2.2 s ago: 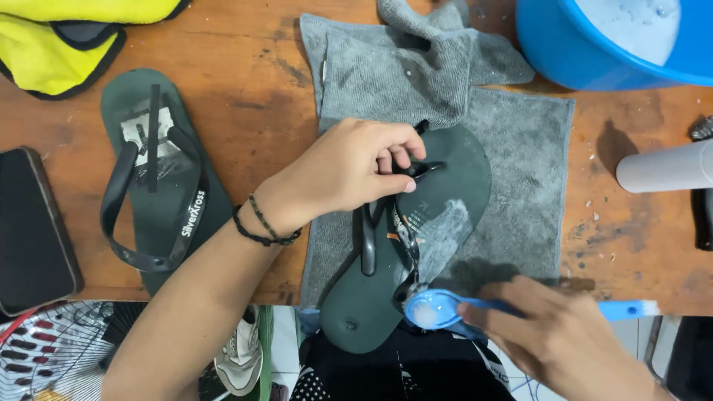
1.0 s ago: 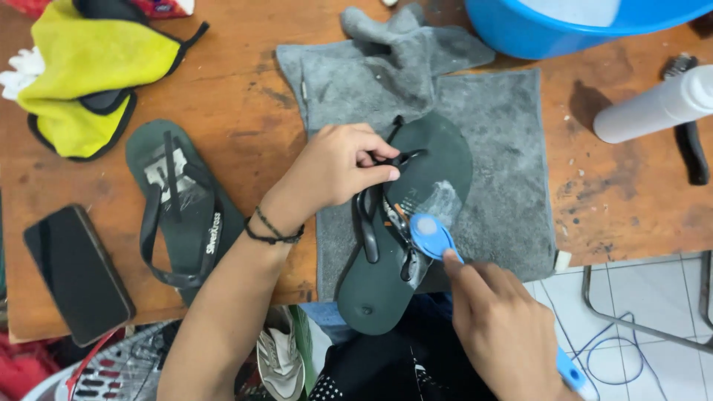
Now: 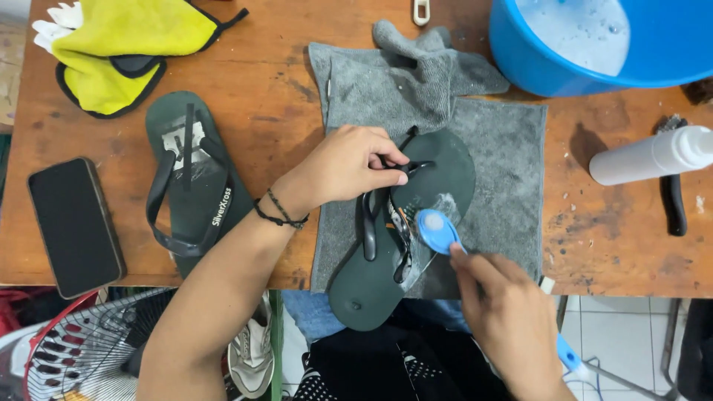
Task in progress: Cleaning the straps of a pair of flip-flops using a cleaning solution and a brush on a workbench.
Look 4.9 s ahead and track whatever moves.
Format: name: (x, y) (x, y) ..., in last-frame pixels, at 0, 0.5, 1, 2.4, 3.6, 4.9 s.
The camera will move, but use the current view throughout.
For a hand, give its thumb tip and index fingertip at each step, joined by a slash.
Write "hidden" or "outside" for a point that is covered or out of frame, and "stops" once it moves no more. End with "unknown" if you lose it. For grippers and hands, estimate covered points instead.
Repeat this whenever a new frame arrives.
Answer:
blue scrub brush: (496, 287) (504, 283) (506, 308) (502, 304) (499, 319) (492, 331)
right hand: (455, 269)/(463, 275) (466, 264)/(463, 254) (460, 282)/(457, 275) (458, 281)/(459, 275) (456, 296)/(462, 298) (448, 298)/(465, 316)

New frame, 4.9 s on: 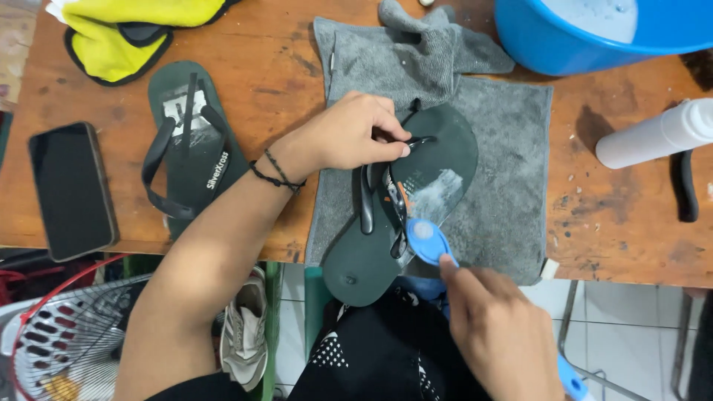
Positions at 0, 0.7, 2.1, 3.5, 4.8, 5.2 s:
blue scrub brush: (490, 310) (485, 256) (491, 260) (476, 284) (514, 233) (513, 250)
left hand: (405, 150)/(407, 148) (405, 151)/(402, 154) (405, 150)/(403, 155) (406, 148)/(409, 148) (400, 149)/(399, 157) (400, 149)/(394, 157)
right hand: (445, 274)/(463, 294) (446, 229)/(450, 236) (452, 236)/(459, 249) (446, 263)/(439, 237) (465, 221)/(475, 231) (465, 229)/(473, 234)

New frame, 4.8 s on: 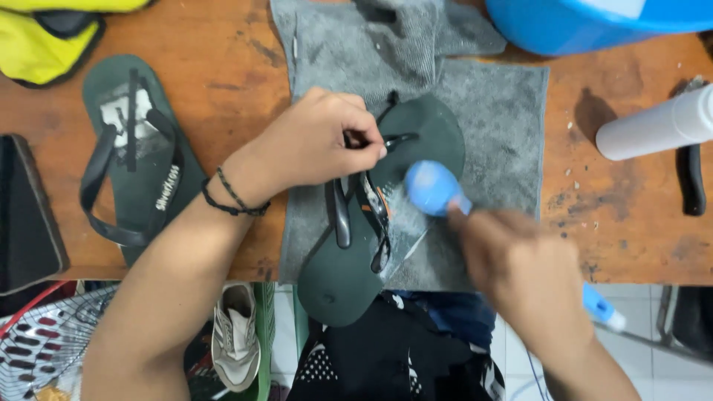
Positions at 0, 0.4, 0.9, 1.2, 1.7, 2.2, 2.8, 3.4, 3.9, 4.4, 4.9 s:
blue scrub brush: (507, 245) (506, 264) (499, 271) (504, 268) (512, 257) (501, 242) (508, 267) (510, 280) (510, 270) (506, 289) (519, 254)
right hand: (454, 232)/(464, 242) (453, 240)/(462, 245) (451, 246)/(453, 243) (456, 241)/(469, 249) (459, 238)/(463, 236) (451, 226)/(442, 209) (453, 246)/(484, 267) (467, 282)/(448, 261) (465, 278)/(446, 260) (462, 288)/(447, 271) (459, 249)/(491, 267)

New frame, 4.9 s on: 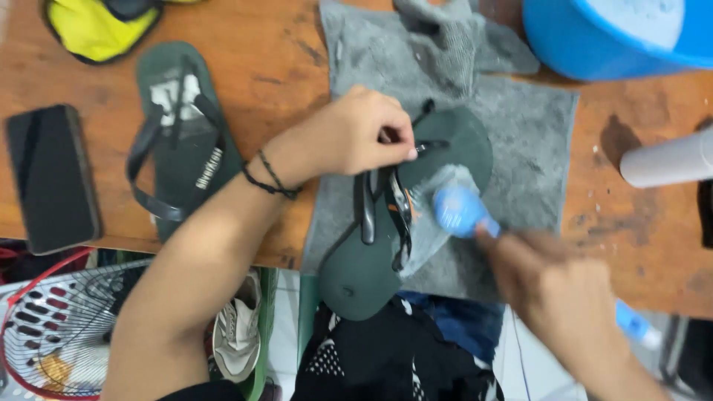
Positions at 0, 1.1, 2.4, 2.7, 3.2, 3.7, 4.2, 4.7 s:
blue scrub brush: (540, 265) (541, 268) (536, 266) (534, 265) (518, 285) (506, 283) (521, 276) (521, 288)
right hand: (481, 254)/(511, 275) (484, 250)/(505, 273) (485, 237)/(496, 253) (481, 244)/(494, 253) (476, 265)/(471, 257) (473, 261)/(457, 235) (482, 261)/(470, 242) (469, 261)/(482, 268)

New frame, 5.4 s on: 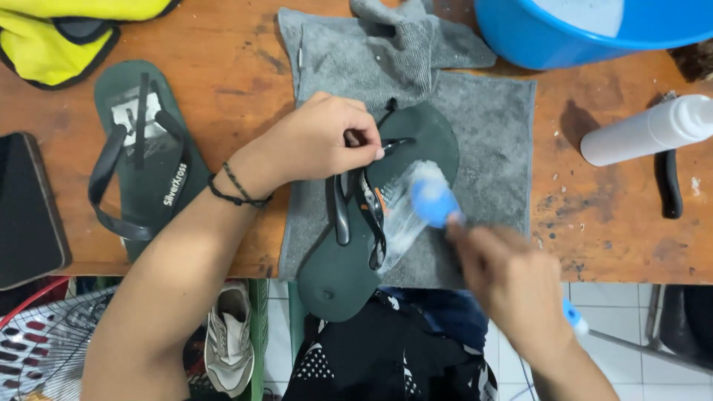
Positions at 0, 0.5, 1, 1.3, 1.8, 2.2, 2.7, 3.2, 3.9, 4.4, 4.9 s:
blue scrub brush: (496, 256) (483, 268) (479, 267) (488, 255) (480, 259) (499, 246) (495, 265) (508, 258) (488, 266) (538, 199) (565, 169)
right hand: (453, 242)/(449, 234) (448, 255)/(434, 234) (446, 251)/(428, 227) (444, 237)/(440, 228) (436, 239)/(429, 226) (451, 236)/(449, 229) (454, 268)/(440, 249) (461, 260)/(448, 245) (443, 248)/(475, 271) (507, 185)/(506, 171) (539, 153)/(542, 141)

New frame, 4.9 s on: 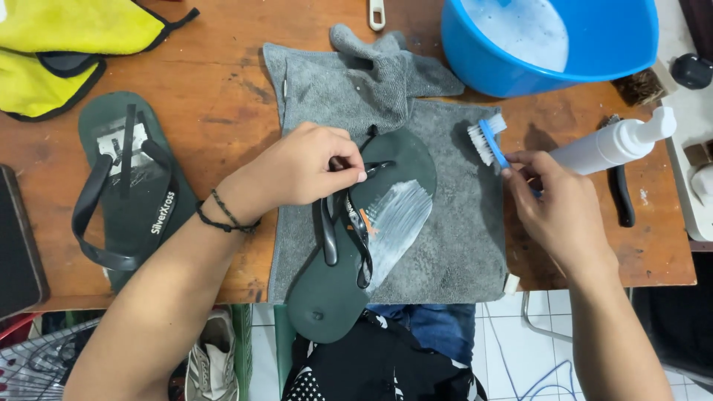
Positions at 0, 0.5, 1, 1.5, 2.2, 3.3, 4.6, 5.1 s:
crumpled gray cloth: (356, 80) (356, 80) (361, 73) (386, 162) (386, 233) (396, 171) (369, 270) (393, 344)
dark green flip-flop with orange mark: (363, 232) (362, 231) (365, 231) (352, 251) (362, 229) (364, 236) (376, 216) (377, 230)
left hand: (362, 174)/(358, 182) (363, 174)/(357, 183) (360, 177)/(360, 178) (340, 162)/(321, 171) (362, 172)/(348, 181) (350, 178)/(332, 178) (360, 174)/(349, 182) (361, 174)/(349, 183)
right hand: (508, 173)/(511, 162) (461, 167)/(467, 139) (408, 77)/(401, 34) (389, 220)/(384, 165) (412, 269)/(393, 277) (415, 233)/(390, 196) (408, 326)/(378, 297) (445, 352)/(413, 320)

